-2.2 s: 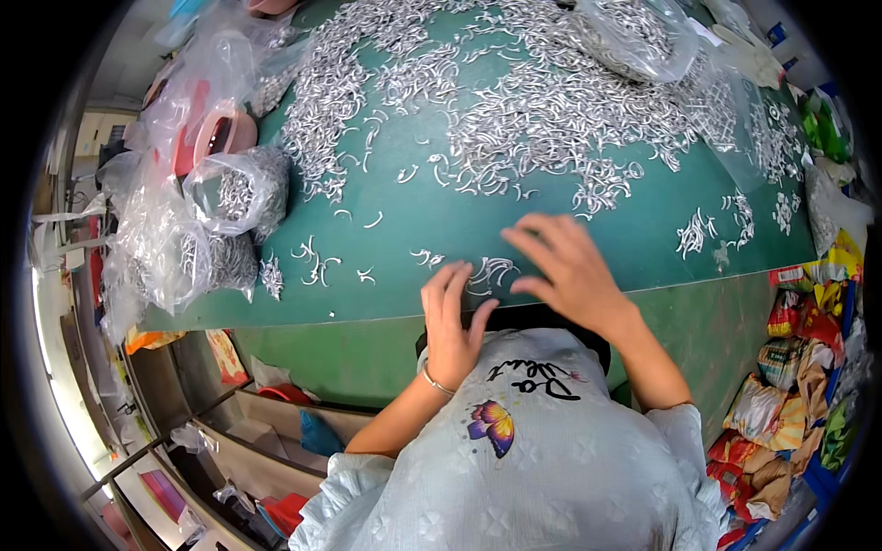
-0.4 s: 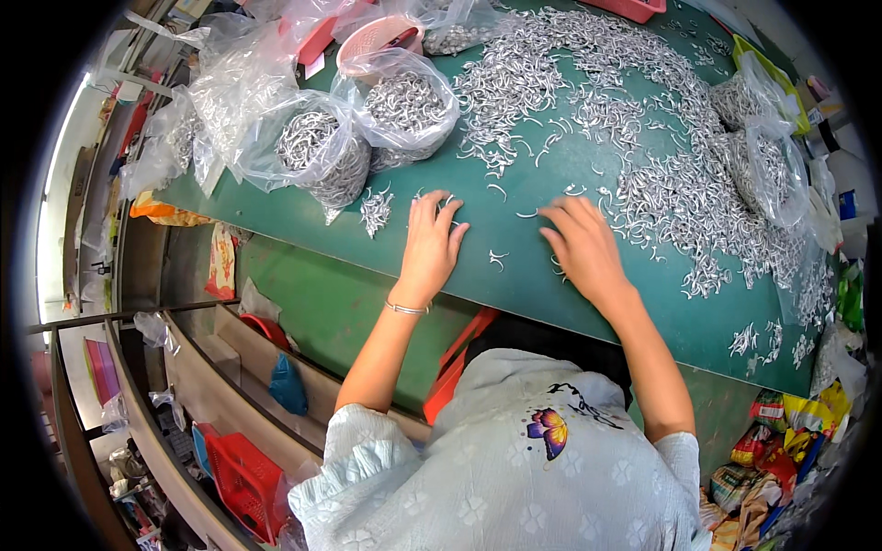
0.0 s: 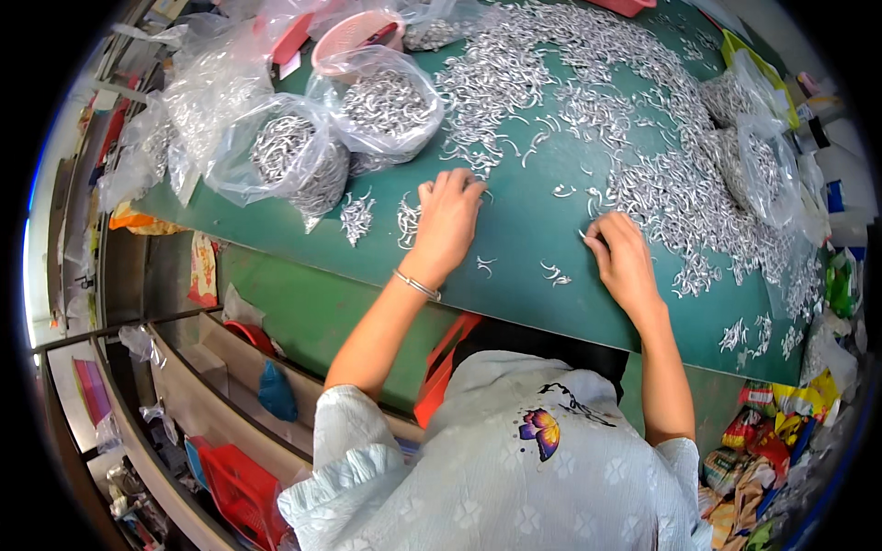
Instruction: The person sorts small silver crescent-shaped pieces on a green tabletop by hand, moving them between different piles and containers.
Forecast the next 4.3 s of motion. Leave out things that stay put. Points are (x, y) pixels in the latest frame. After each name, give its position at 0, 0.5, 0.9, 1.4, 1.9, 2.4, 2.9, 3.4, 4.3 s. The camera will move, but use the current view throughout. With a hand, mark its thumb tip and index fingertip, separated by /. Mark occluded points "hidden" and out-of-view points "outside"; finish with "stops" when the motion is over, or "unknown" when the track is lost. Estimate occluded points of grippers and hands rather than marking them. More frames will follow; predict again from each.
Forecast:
left hand: (477, 204)/(481, 191) (528, 271)/(543, 243) (602, 310)/(611, 294) (599, 328)/(613, 319) (600, 322)/(614, 317) (598, 318)/(607, 308) (620, 325)/(631, 307) (597, 313)/(610, 301) (607, 316)/(619, 308)
right hand: (589, 242)/(595, 239) (613, 282)/(619, 277) (540, 170)/(533, 146) (625, 248)/(635, 222) (695, 246)/(698, 235) (652, 275)/(657, 270) (673, 276)/(676, 271) (621, 319)/(630, 310) (689, 283)/(697, 283)

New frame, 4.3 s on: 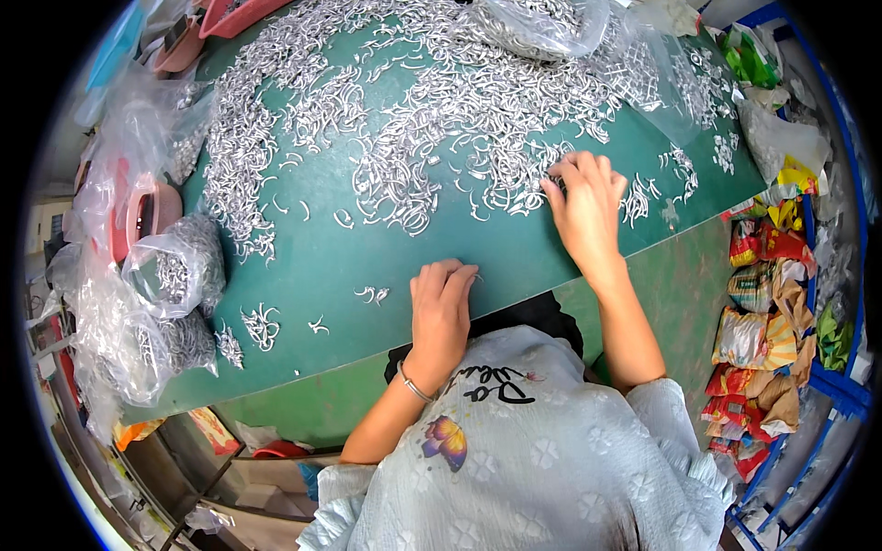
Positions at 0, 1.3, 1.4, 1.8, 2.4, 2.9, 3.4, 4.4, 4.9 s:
left hand: (468, 282)/(473, 268) (459, 275)/(464, 263) (457, 275)/(462, 264) (452, 274)/(455, 262) (451, 273)/(454, 262) (450, 273)/(455, 262) (455, 272)/(457, 260) (454, 278)/(458, 265) (460, 279)/(463, 265)
right hand: (545, 181)/(553, 175) (483, 197)/(486, 181) (504, 169)/(506, 152) (561, 160)/(557, 146) (611, 186)/(616, 172) (620, 173)/(628, 166) (720, 138)/(725, 135) (591, 164)/(588, 157) (508, 210)/(501, 191)

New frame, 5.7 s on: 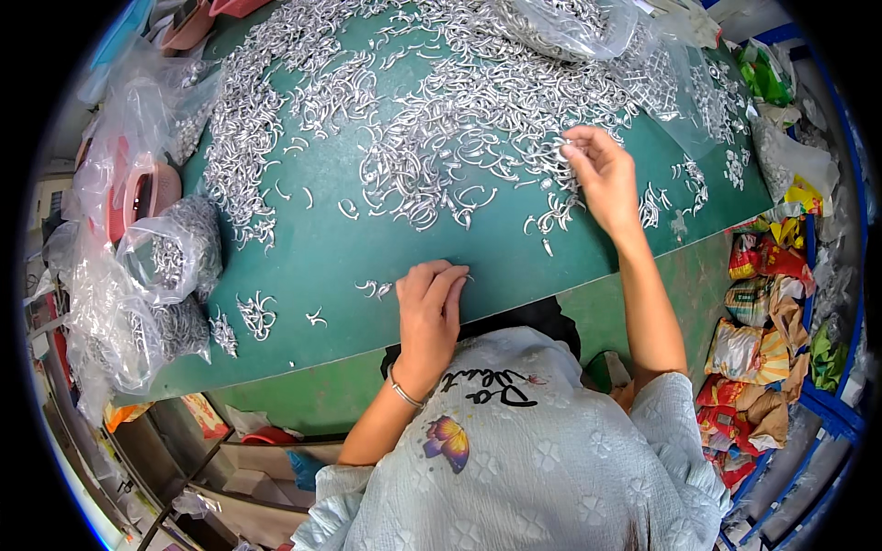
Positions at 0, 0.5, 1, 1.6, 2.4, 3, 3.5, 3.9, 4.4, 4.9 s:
silver crescent piece: hidden hidden hidden hidden hidden hidden hidden hidden (535, 219) (501, 266)
right hand: (560, 151)/(560, 139) (518, 201)/(524, 188) (498, 235)/(501, 226) (563, 195)/(568, 189) (502, 199)/(498, 179) (513, 216)/(516, 190) (558, 186)/(564, 172) (536, 191)/(544, 179) (544, 216)/(528, 215) (515, 259)/(522, 246)

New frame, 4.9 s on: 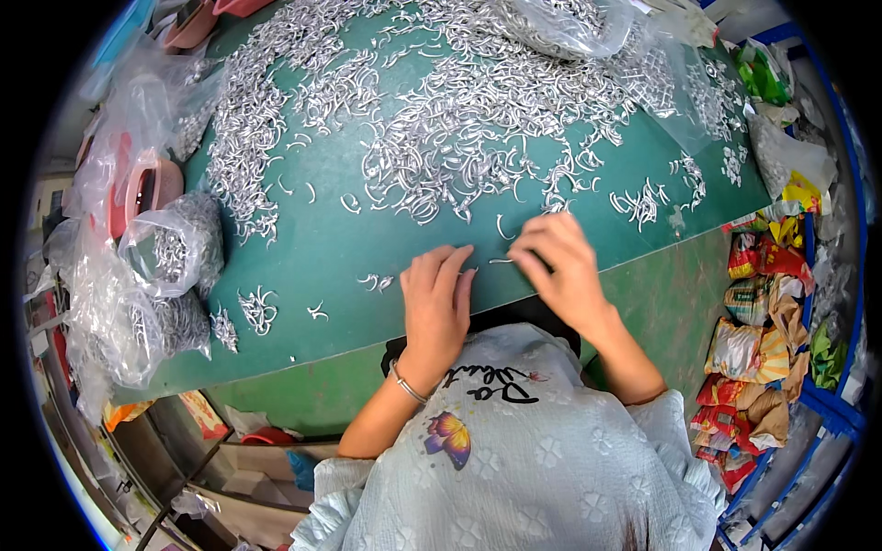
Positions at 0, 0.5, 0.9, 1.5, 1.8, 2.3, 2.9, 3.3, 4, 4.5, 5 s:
silver crescent piece: (502, 260) (516, 273) (512, 289) (474, 289) (491, 291) hidden hidden hidden hidden hidden hidden
left hand: (472, 274)/(471, 247) (500, 283)/(504, 272) (494, 296)/(500, 289) (459, 298)/(463, 290) (475, 296)/(486, 277) (499, 291)/(508, 280) (506, 290)/(518, 278) (500, 290)/(526, 257) (514, 285)/(521, 268) (522, 282)/(529, 261) (518, 291)/(535, 267)
right hand: (516, 253)/(522, 241) (536, 219)/(547, 195) (541, 156)/(543, 145) (526, 210)/(521, 196) (518, 163)/(526, 153) (507, 226)/(512, 218) (528, 236)/(529, 229) (534, 208)/(535, 196) (555, 200)/(563, 188) (536, 261)/(536, 251) (564, 166)/(562, 151)

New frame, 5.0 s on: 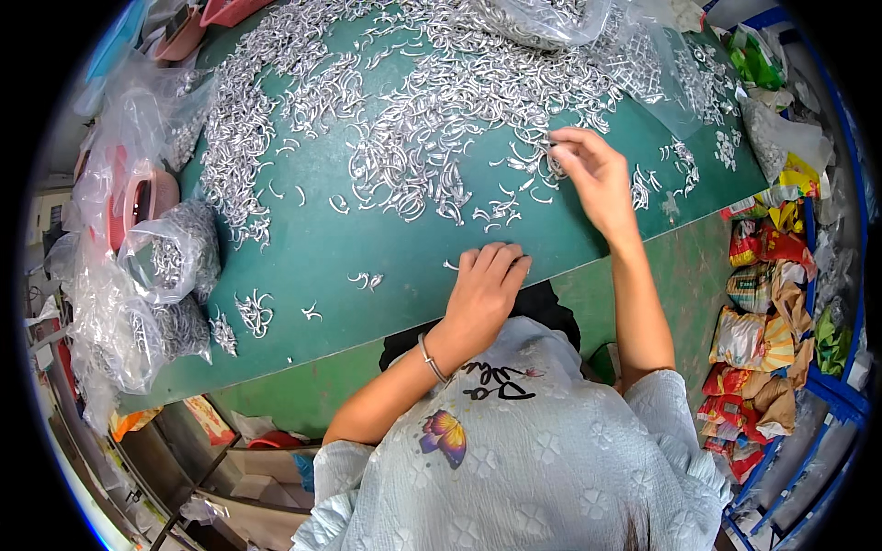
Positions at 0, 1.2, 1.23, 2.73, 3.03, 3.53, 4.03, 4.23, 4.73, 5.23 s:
small bunch of silver crescent pieces: hidden hidden hidden hidden hidden hidden (521, 267) (513, 262) (626, 190) (630, 188)
left hand: (510, 284)/(526, 259) (512, 284)/(527, 262) (512, 285)/(527, 262) (524, 284)/(545, 259) (522, 288)/(541, 266) (520, 287)/(538, 263) (509, 277)/(515, 249) (473, 275)/(475, 247) (460, 278)/(458, 253) (461, 282)/(462, 272)
right hand: (551, 157)/(548, 142) (575, 162)/(566, 145) (572, 167)/(565, 152) (512, 175)/(514, 158) (534, 155)/(534, 141) (529, 186)/(526, 170) (530, 257)/(530, 227) (510, 274)/(511, 250) (608, 193)/(623, 183) (502, 220)/(504, 197)

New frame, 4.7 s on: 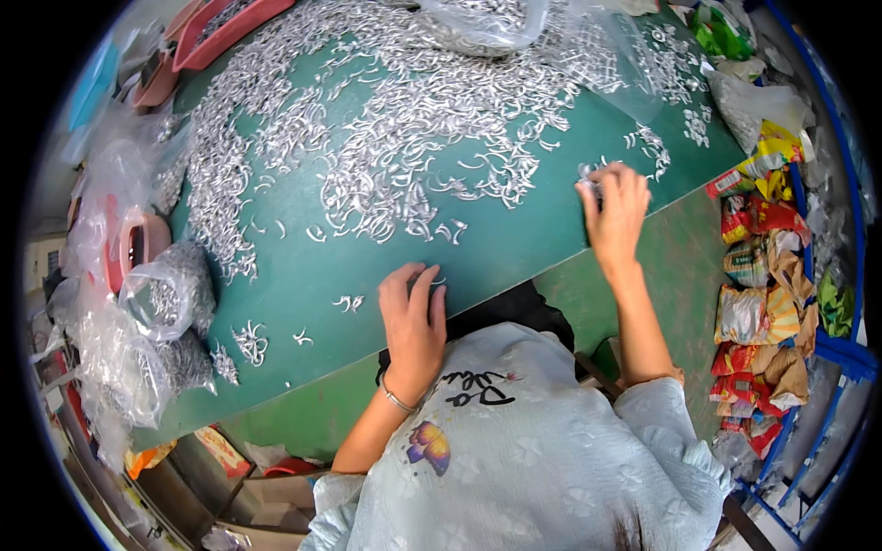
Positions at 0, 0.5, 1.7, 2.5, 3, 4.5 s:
left hand: (438, 292)/(432, 268) (440, 295)/(440, 286) (448, 301)/(457, 282) (452, 299)/(460, 276) (452, 295)/(457, 274) (466, 291)/(471, 268)
right hand: (577, 189)/(591, 177) (473, 230)/(471, 208) (452, 212)/(454, 206) (538, 193)/(547, 192) (486, 186)/(490, 166) (496, 188)/(493, 179)

